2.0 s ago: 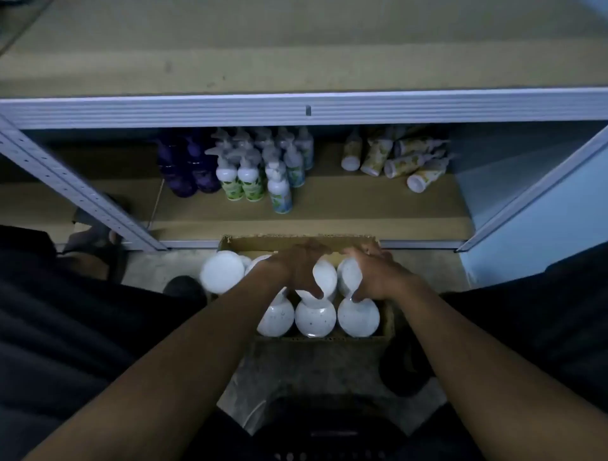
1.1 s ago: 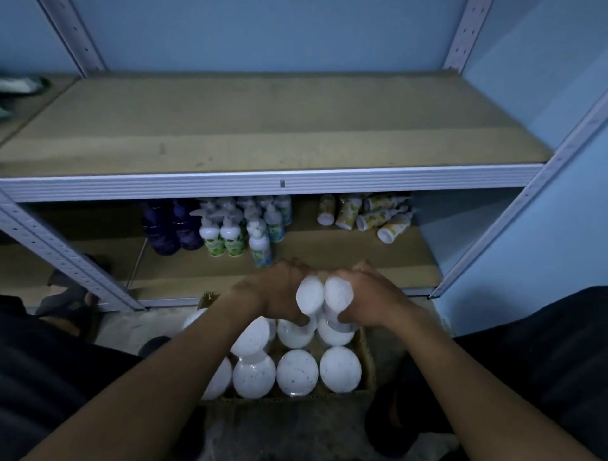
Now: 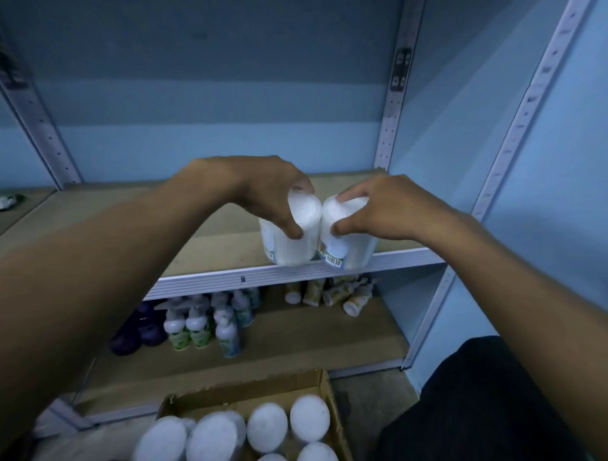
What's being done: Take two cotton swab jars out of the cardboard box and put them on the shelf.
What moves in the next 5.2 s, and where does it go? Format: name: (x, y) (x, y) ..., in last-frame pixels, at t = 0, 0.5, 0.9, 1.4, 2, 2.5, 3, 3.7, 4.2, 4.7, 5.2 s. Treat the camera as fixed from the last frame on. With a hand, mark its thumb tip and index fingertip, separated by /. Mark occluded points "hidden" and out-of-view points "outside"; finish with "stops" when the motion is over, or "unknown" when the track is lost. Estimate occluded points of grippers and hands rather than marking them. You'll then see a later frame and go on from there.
white cotton swab jar: (291, 229) (308, 222) (307, 222) (313, 220) (331, 193) (342, 178) (347, 170) (350, 166) (343, 172) stops
white cotton swab jar: (347, 233) (355, 225) (355, 224) (356, 220) (367, 193) (373, 177) (375, 168) stops
left hand: (304, 234)/(313, 191) (318, 221)/(326, 193) (318, 216)/(321, 185) (321, 220)/(321, 192) (340, 193)/(337, 172) (351, 176)/(345, 159) (357, 164)/(352, 148) (359, 161)/(353, 143) (337, 206)/(335, 185) (311, 253)/(313, 226) (274, 317)/(277, 283)
right hand: (333, 228)/(335, 197) (337, 216)/(351, 199) (353, 231)/(354, 193) (360, 225)/(350, 194) (371, 192)/(364, 169) (373, 178)/(369, 157) (373, 169)/(372, 149) (373, 169)/(374, 145) (355, 206)/(360, 180) (327, 254)/(331, 221) (296, 314)/(302, 271)

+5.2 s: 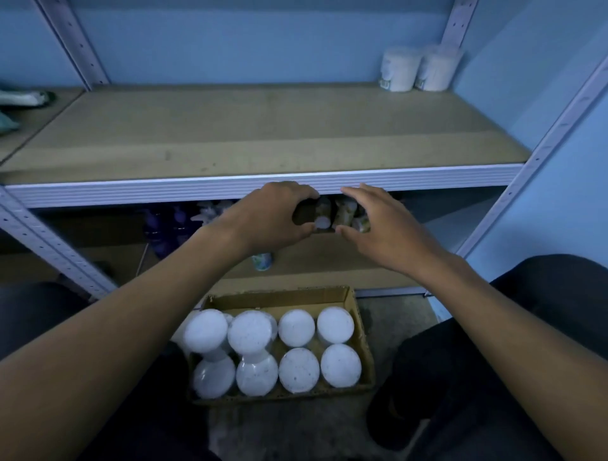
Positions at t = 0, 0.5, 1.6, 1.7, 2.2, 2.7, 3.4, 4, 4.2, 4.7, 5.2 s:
white cotton swab jar: (206, 333) (206, 333) (217, 333) (218, 331) (219, 330) (210, 279) (262, 165) (310, 127) (312, 124) (318, 126) (323, 114)
white cotton swab jar: (250, 334) (250, 334) (241, 338) (241, 337) (243, 331) (255, 276) (327, 152) (364, 125) (366, 125) (360, 127) (361, 113)
left hand: (315, 225)/(318, 192) (267, 277)/(270, 251) (215, 359)/(217, 306) (216, 357)/(218, 306) (219, 349)/(219, 305) (221, 290)/(212, 244) (284, 154)/(273, 111) (331, 118)/(327, 87) (331, 123)/(332, 83) (319, 133)/(327, 97) (326, 118)/(330, 86)
right hand: (337, 224)/(346, 182) (299, 287)/(303, 251) (253, 361)/(236, 314) (255, 360)/(233, 316) (254, 347)/(234, 311) (257, 292)/(239, 253) (332, 162)/(305, 110) (362, 126)/(347, 92) (364, 131)/(348, 95) (373, 135)/(358, 99) (374, 117)/(361, 92)

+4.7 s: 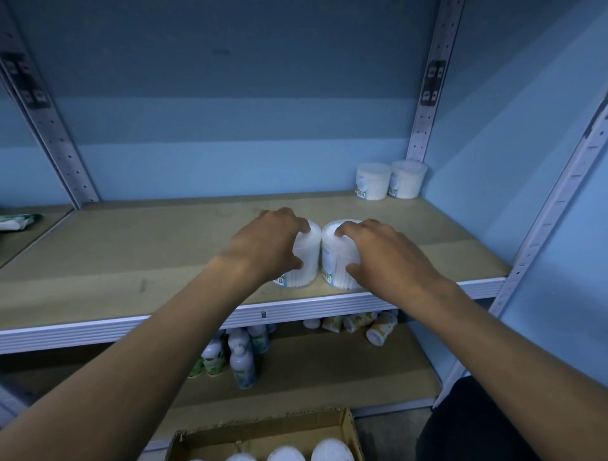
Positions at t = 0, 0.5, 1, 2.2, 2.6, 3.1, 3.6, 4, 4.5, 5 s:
white cotton swab jar: (299, 255) (304, 236) (307, 215) (310, 188) stops
white cotton swab jar: (341, 255) (341, 234) (339, 214) (337, 188) stops
left hand: (300, 261)/(307, 225) (308, 240)/(309, 209) (311, 218)/(311, 192) (316, 187)/(313, 167) (317, 186)/(314, 167) (315, 189)/(308, 160) (307, 209)/(300, 178) (298, 257)/(294, 218) (296, 348)/(300, 299) (298, 423)/(301, 364)
right hand: (354, 262)/(337, 229) (354, 238)/(339, 215) (351, 217)/(338, 196) (344, 185)/(336, 170) (343, 182)/(336, 167) (341, 184)/(338, 159) (340, 207)/(341, 173) (328, 266)/(327, 222) (339, 347)/(329, 299) (342, 404)/(330, 349)

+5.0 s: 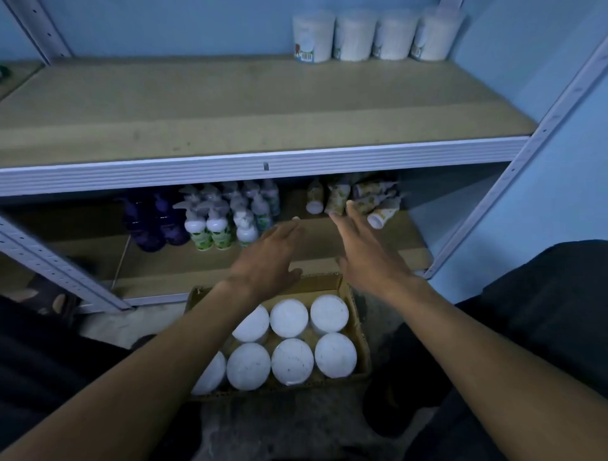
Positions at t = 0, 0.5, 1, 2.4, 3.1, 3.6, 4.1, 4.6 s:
white cotton swab jar: (289, 318) (289, 318) (298, 319) (295, 312) (279, 260) (259, 126) (246, 92) (244, 104)
white cotton swab jar: (329, 315) (329, 315) (324, 316) (321, 307) (329, 257) (341, 120) (319, 94) (310, 103)
left hand: (301, 268)/(305, 222) (294, 303)/(293, 266) (305, 328)/(297, 293) (299, 328)/(295, 289) (298, 277)/(290, 237) (301, 124)/(286, 74) (271, 82)/(267, 52) (268, 88)/(262, 56)
right hand: (342, 254)/(334, 208) (329, 298)/(328, 258) (320, 324)/(319, 288) (320, 319)/(316, 281) (318, 273)/(315, 216) (315, 110)/(321, 52) (288, 66)/(298, 42) (282, 91)/(294, 58)

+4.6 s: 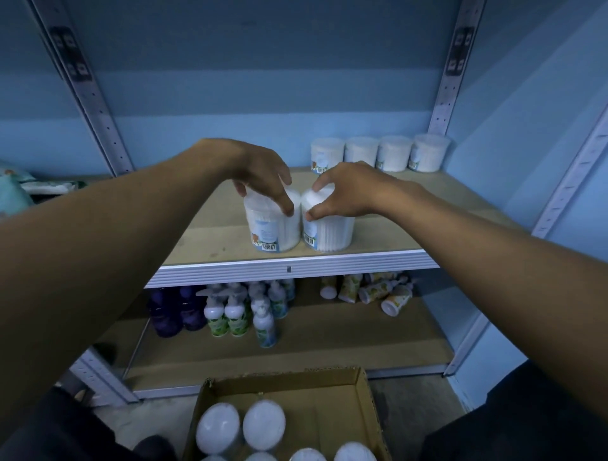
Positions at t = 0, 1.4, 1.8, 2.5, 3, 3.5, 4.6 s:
white cotton swab jar: (274, 221) (259, 188) (259, 174) (259, 161) stops
white cotton swab jar: (328, 220) (299, 185) (296, 171) (291, 160) stops
left hand: (294, 211)/(289, 183) (267, 189)/(270, 161) (266, 175)/(268, 151) (268, 166)/(268, 143) (267, 161)/(264, 132) (263, 170)/(261, 139) (245, 327)/(240, 285)
right hand: (306, 215)/(315, 186) (296, 188)/(287, 162) (292, 172)/(287, 150) (287, 160)/(283, 138) (287, 159)/(282, 132) (284, 167)/(282, 135) (269, 312)/(265, 276)

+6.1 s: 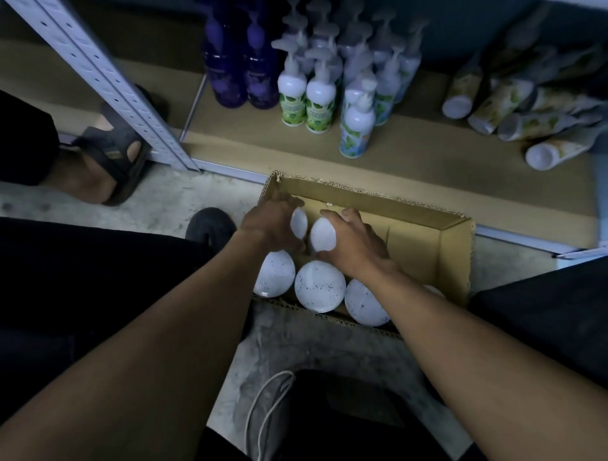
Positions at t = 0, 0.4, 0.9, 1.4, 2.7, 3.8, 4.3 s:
white cotton swab jar: (295, 224) (296, 225) (305, 206) (321, 157) outside outside outside
white cotton swab jar: (324, 236) (324, 235) (341, 215) (389, 180) outside outside outside
left hand: (302, 249)/(300, 203) (299, 246)/(297, 202) (321, 230)/(315, 178) (360, 194)/(366, 109) unknown
right hand: (315, 253)/(323, 211) (314, 250)/(322, 213) (335, 232)/(341, 188) (393, 204)/(408, 131) unknown

